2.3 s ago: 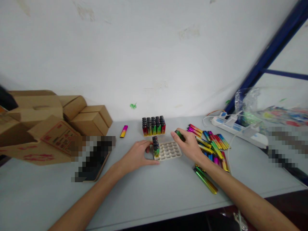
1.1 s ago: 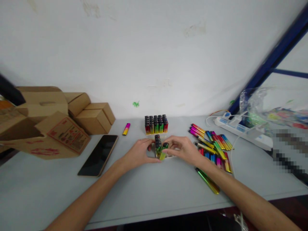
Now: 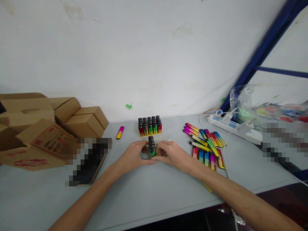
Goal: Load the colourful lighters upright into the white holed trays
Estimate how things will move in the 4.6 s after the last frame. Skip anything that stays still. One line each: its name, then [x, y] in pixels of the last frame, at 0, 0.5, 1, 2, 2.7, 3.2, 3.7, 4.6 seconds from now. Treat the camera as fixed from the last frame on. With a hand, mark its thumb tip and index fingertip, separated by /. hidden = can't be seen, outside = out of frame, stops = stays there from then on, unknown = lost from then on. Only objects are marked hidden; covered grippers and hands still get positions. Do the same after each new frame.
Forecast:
gold lighter: [191, 131] [191, 131] [191, 129] [177, 131] [186, 127] [182, 128] [161, 142] [156, 143]
right hand: [152, 162]/[159, 156] [189, 135]/[191, 133] [190, 132]/[190, 130] [171, 130]/[169, 129] [179, 125]/[186, 135] [174, 126]/[180, 134] [162, 141]/[167, 146] [166, 142]/[164, 139]

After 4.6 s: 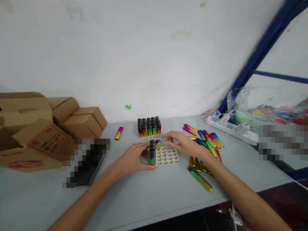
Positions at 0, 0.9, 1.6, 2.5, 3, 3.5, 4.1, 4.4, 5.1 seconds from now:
magenta and gold lighter: [193, 139] [180, 129] [183, 131] [165, 144] [159, 146] stops
magenta and gold lighter: [190, 131] [190, 131] [190, 131] [190, 131] [190, 131] [190, 131] [189, 130] [189, 130] [183, 126]
right hand: [165, 142]/[163, 140] [176, 129]/[175, 128] [177, 131]/[183, 138] [164, 143]/[163, 144] [160, 150]/[157, 148] [156, 150]/[159, 148] [175, 134]/[174, 135] [188, 131]/[186, 129] [177, 124]/[177, 133]

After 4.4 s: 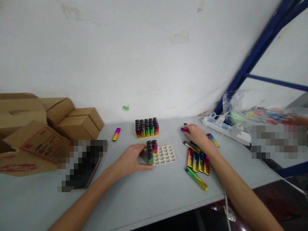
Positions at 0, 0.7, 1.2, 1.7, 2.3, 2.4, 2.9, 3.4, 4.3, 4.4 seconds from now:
magenta and gold lighter: [186, 130] [181, 128] [184, 130] [177, 131] [162, 147] [160, 149] [156, 151] stops
gold lighter: [191, 147] [191, 147] [191, 147] [191, 147] [191, 147] [191, 147] [191, 147] [186, 140] [179, 130] [178, 130]
right hand: [185, 131]/[183, 130] [174, 126]/[175, 134] [180, 124]/[182, 134] [177, 122]/[169, 127] [160, 149]/[163, 144] [158, 151]/[161, 147] [154, 154]/[157, 149] [167, 145]/[170, 142] [175, 131]/[176, 132] [174, 130]/[174, 132]

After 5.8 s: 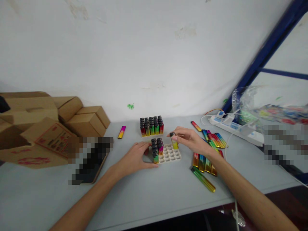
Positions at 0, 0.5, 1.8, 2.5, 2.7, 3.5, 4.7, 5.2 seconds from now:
gold lighter: [174, 141] [164, 151] stops
red and gold lighter: [196, 126] [196, 126] [196, 126] [191, 125] [188, 123] [189, 126] [165, 154] [162, 155]
right hand: [172, 138]/[172, 142] [165, 152]/[166, 151] [160, 158]/[164, 155] [191, 126]/[189, 121] [184, 127]/[182, 123] [179, 125]/[187, 132] [164, 155]/[163, 153] [161, 159]/[164, 157]

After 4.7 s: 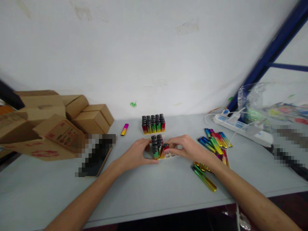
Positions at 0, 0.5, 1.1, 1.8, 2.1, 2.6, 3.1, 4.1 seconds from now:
blue and gold lighter: [205, 144] [205, 144] [205, 144] [186, 131] [187, 127] [187, 128] [173, 134] [166, 141]
right hand: [165, 152]/[164, 151] [162, 157]/[165, 154] [198, 139]/[197, 137] [184, 129]/[181, 130] [178, 125]/[181, 134] [179, 126]/[185, 134] [170, 134]/[168, 132] [171, 143]/[169, 136]

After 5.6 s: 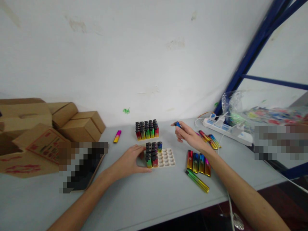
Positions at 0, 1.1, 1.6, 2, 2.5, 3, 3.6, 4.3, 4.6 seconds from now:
blue and gold lighter: [179, 126] [172, 132] [165, 146] [162, 148] [160, 149] stops
blue and gold lighter: hidden [201, 145] [201, 145] [201, 145] [201, 145] [201, 145] [196, 144] [179, 128] [183, 131]
right hand: [176, 128]/[173, 129] [169, 134]/[165, 134] [163, 148]/[163, 145] [161, 150]/[164, 146] [159, 150]/[164, 147] [163, 152]/[167, 147] [195, 146]/[195, 143] [175, 130]/[173, 129] [174, 127]/[181, 136]

